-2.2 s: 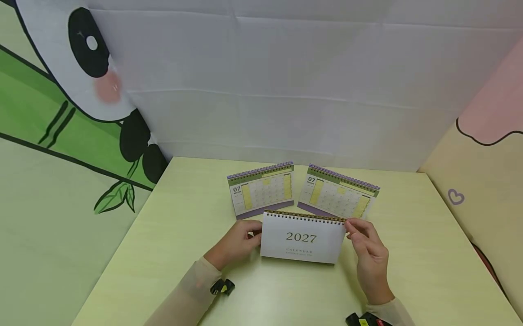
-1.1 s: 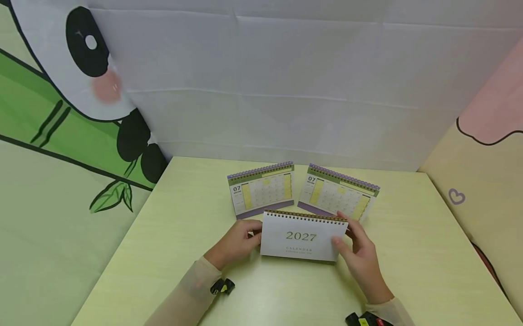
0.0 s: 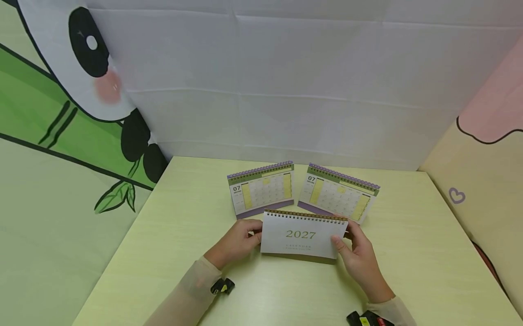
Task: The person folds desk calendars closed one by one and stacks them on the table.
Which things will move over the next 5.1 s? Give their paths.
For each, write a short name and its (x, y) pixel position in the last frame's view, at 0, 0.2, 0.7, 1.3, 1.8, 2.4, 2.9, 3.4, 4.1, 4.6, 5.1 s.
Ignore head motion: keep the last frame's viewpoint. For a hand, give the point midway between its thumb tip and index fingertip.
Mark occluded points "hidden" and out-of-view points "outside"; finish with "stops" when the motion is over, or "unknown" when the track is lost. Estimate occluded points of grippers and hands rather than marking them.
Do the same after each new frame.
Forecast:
white 2027 desk calendar: (302, 237) (302, 237) (302, 236) (302, 236) (303, 235) (304, 233) (307, 230) (309, 230) (312, 232) stops
right hand: (324, 225) (325, 225) (324, 225) (325, 226) (328, 226) (329, 227) (333, 226) (337, 227) (344, 219) (344, 218) (344, 225)

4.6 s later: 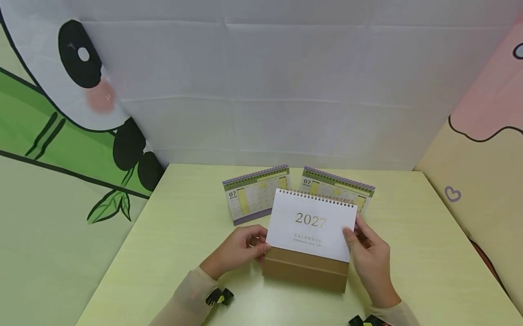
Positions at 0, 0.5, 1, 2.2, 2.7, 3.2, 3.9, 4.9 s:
left hand: (264, 246) (265, 246) (266, 243) (264, 230) stops

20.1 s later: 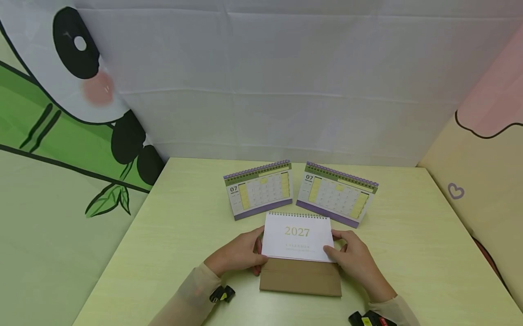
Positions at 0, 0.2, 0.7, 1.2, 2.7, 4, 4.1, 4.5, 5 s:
left hand: (264, 242) (264, 241) (264, 242) (261, 239) (259, 232) (274, 229) (276, 230) (283, 234) (289, 238)
right hand: (319, 238) (319, 239) (319, 239) (320, 237) (320, 235) (309, 227) (308, 228) (304, 233) (298, 235)

